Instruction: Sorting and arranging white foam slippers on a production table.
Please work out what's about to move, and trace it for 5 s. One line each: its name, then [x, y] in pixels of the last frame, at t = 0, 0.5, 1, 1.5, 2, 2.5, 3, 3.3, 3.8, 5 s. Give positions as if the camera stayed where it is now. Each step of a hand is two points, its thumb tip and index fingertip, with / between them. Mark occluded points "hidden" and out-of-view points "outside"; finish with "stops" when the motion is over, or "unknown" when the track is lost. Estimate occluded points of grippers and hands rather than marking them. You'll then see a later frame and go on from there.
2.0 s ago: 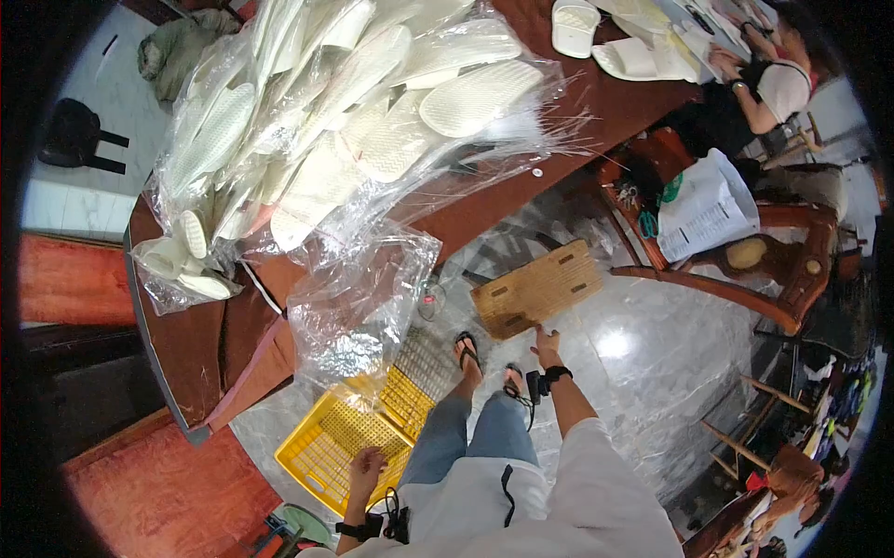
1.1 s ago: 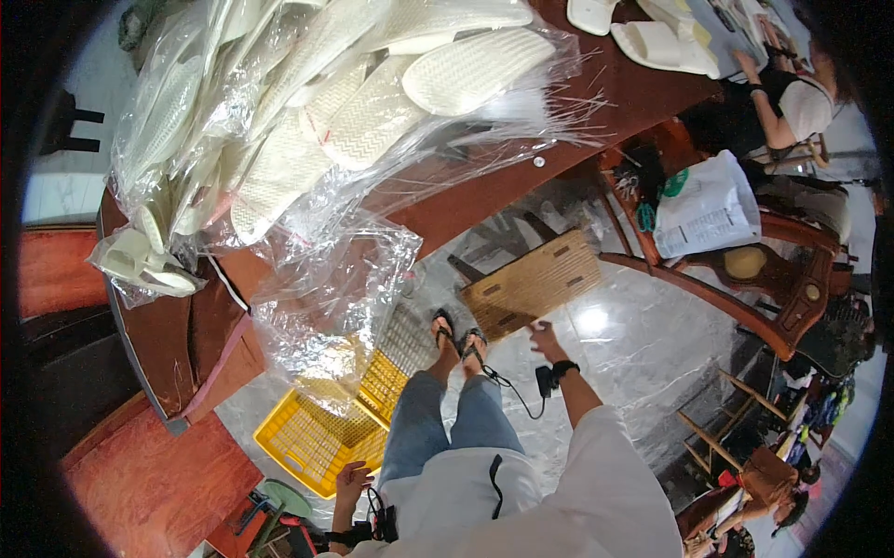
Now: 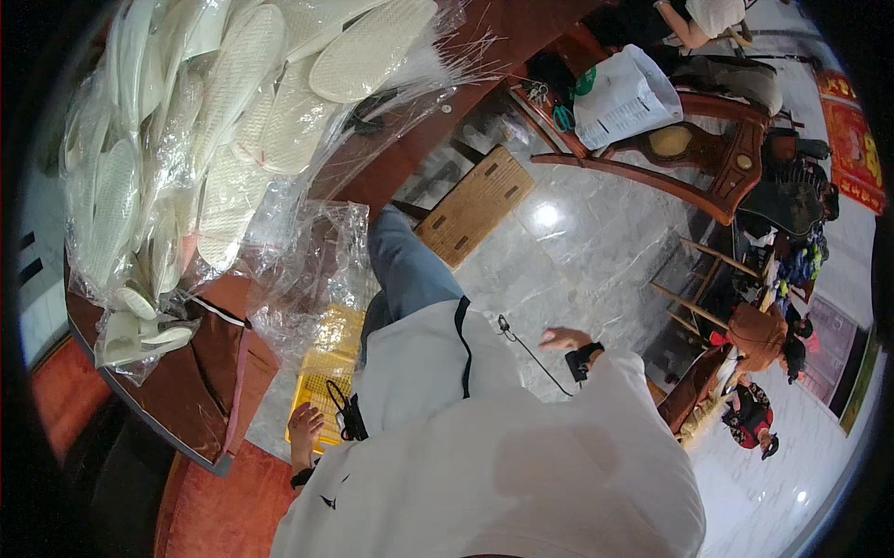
stack of empty clear plastic bags: [307, 276] [307, 276] [307, 276] [330, 297] [322, 287] [305, 292] [305, 280] [287, 272] [282, 258] [285, 287]
left hand: [306, 410]/[307, 402] [318, 446]/[318, 436] [393, 386]/[389, 377] [387, 373]/[386, 368] [351, 365]/[339, 361] [316, 380]/[299, 394] [321, 247]/[280, 261] [306, 235]/[276, 241] [278, 304]/[250, 301] [300, 116]/[231, 108]
right hand: [540, 348]/[544, 340] [566, 356]/[569, 356] [628, 192]/[635, 195] [556, 162]/[560, 161] [522, 124]/[518, 121] [407, 167]/[380, 157] [316, 165]/[304, 160] [318, 169]/[307, 172] [338, 195]/[314, 198] [400, 86]/[383, 68]

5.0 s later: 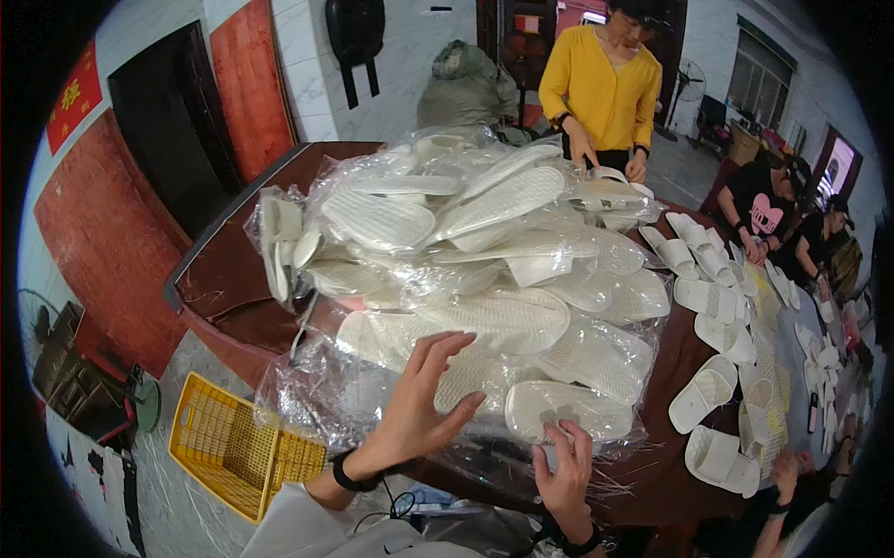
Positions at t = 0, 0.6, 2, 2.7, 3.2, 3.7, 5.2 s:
white foam slipper: [500, 202] [471, 217] [546, 274] [490, 364] [502, 400] [497, 424] [542, 440]
white foam slipper: hidden hidden [696, 303] [571, 372] [578, 405] [584, 405] [610, 400]
clear plastic bag: [500, 202] [472, 220] [601, 305] [524, 378] [533, 409] [527, 423] [538, 421]
left hand: [475, 395]/[466, 333] [520, 227]/[509, 179] [550, 146]/[541, 119] [464, 277]/[465, 264] [472, 332]/[474, 313] [468, 306]/[479, 294] [427, 320]/[443, 298]
right hand: [537, 450]/[547, 430] [530, 486]/[534, 471] [573, 458]/[605, 420] [531, 485]/[532, 473] [530, 439]/[560, 416] [556, 451]/[565, 437] [636, 477]/[626, 457]

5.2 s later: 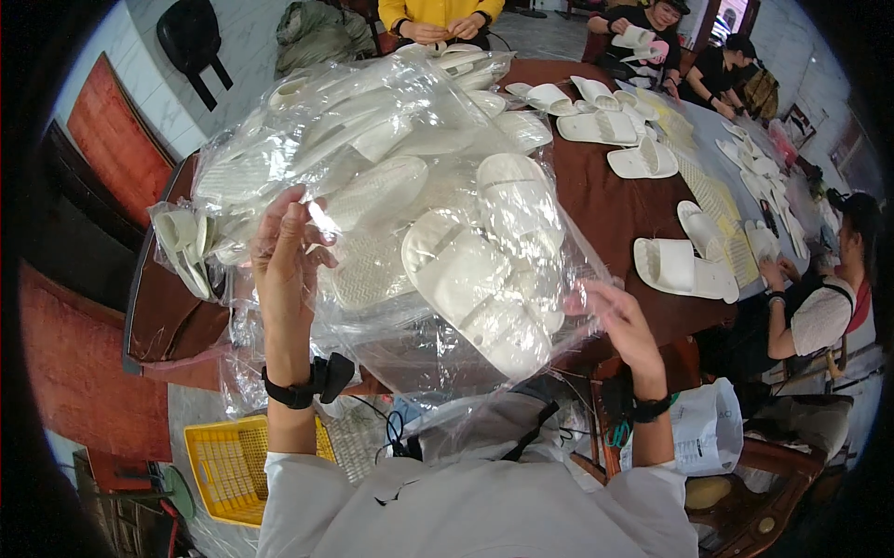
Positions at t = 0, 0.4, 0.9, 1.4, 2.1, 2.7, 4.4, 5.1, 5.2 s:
white foam slipper: [475, 293] [475, 293] [475, 293] [475, 293] [475, 293] [475, 293] [481, 301] [448, 302] [448, 297]
clear plastic bag: [440, 265] [461, 294] [486, 291] [543, 290] [613, 278] [598, 262] [625, 263] stops
left hand: [293, 210]/[305, 189] [352, 244]/[357, 230] [354, 250]/[367, 238] [423, 234]/[437, 222] [519, 261]/[519, 242] [522, 220]/[530, 225] [494, 318]/[483, 240] [438, 316]/[418, 242] [436, 314]/[417, 241]
right hand: [589, 302]/[572, 288] [588, 326]/[572, 311] [628, 362]/[607, 326] [622, 287]/[615, 296] [663, 271]/[651, 278] [676, 260]/[677, 260] [612, 269]/[632, 243] [600, 273]/[603, 253] [601, 278]/[602, 259]

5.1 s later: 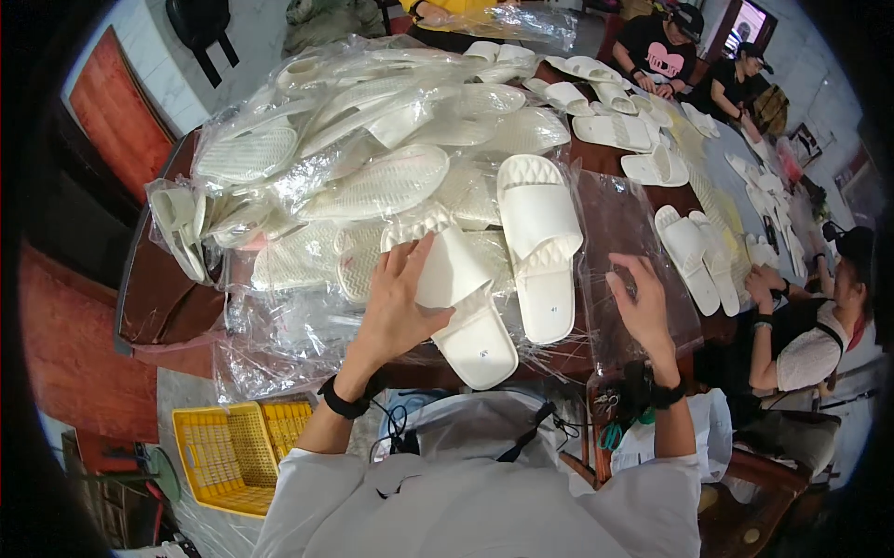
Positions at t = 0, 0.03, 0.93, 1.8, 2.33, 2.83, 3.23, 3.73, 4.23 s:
white foam slipper: [454, 293] [454, 287] [442, 288] [438, 308] [440, 308] [444, 311] [446, 312] [446, 314] [447, 320]
white foam slipper: [539, 244] [539, 244] [539, 244] [528, 248] [528, 260] [528, 268] stops
left hand: [445, 307]/[429, 231] [444, 306]/[429, 229] [431, 307]/[423, 231] [464, 240]/[452, 224] [461, 230]/[459, 223] [478, 231]/[478, 222] [476, 231]/[477, 225] [467, 217]/[467, 216] [462, 218]/[464, 216]
right hand: [609, 273]/[613, 253] [611, 278]/[613, 259] [516, 317]/[525, 314] [513, 270]/[525, 268] [522, 240]/[528, 229] [497, 222]/[503, 218] [493, 229]/[500, 223] [552, 250]/[558, 238] [475, 301]/[506, 270]

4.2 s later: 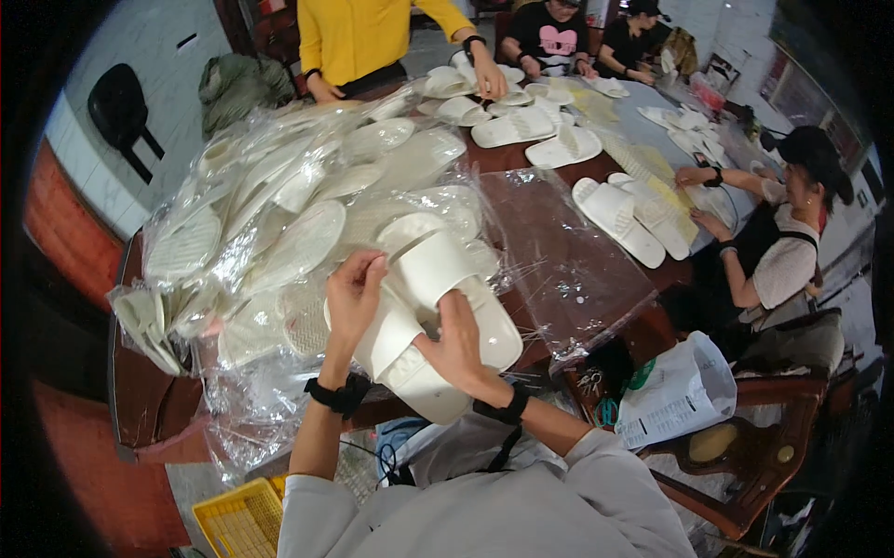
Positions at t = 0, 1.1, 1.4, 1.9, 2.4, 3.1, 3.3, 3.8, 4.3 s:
white foam slipper: [398, 356] [642, 216] [619, 193] [607, 204] stops
white foam slipper: [450, 286] [673, 206] [650, 178] [638, 195] [647, 201] stops
left hand: [379, 260]/[382, 257] [527, 358]/[540, 322] [514, 361]/[531, 331] [397, 391]/[396, 361] [375, 401]/[366, 365] [364, 394]/[370, 370] [367, 395]/[371, 370] [373, 400]/[372, 369] [373, 393]/[383, 361]
right hand: [417, 331]/[436, 295] [666, 198]/[669, 204] [643, 166]/[648, 171] [618, 170]/[631, 154] [510, 365]/[512, 352] [465, 359]/[452, 342] [460, 360]/[443, 344] [451, 358]/[445, 338] [451, 355]/[445, 341]

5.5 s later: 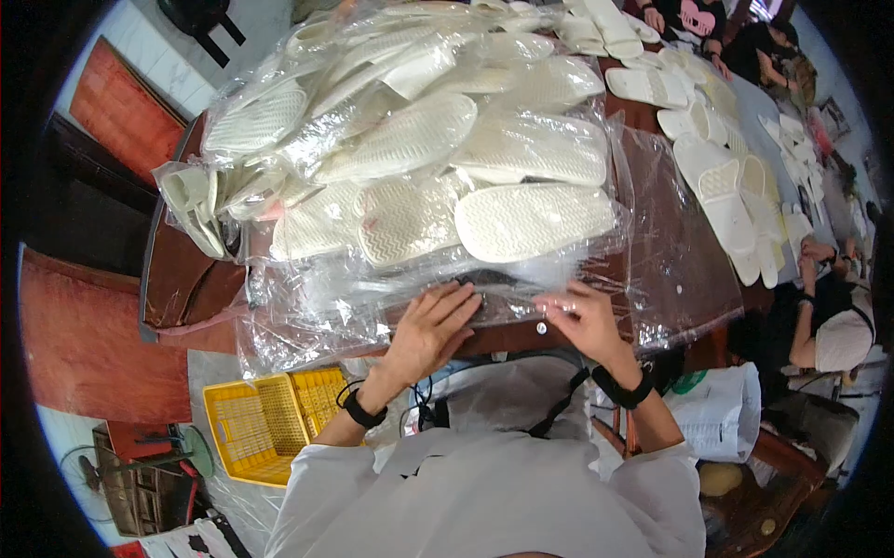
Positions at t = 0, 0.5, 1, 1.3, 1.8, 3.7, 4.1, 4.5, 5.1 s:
bagged pair of white slippers: [416, 70] [416, 70] [416, 70] [416, 70] [414, 67] [505, 248] [513, 247] [513, 255] [516, 268]
left hand: [465, 333]/[478, 297] [483, 335]/[490, 293] [397, 181]/[391, 144] [415, 93]/[401, 49] [415, 86]/[411, 49] [431, 235]/[417, 223] [447, 243]/[375, 198] [460, 210]/[441, 179] [441, 188]/[433, 180]
right hand: [545, 312]/[540, 297] [574, 312]/[579, 295] [504, 249]/[510, 218] [491, 232]/[496, 175] [461, 222]/[447, 161] [556, 244]/[563, 210] [565, 224]/[563, 193] [563, 223]/[560, 191] [561, 361]/[560, 338]

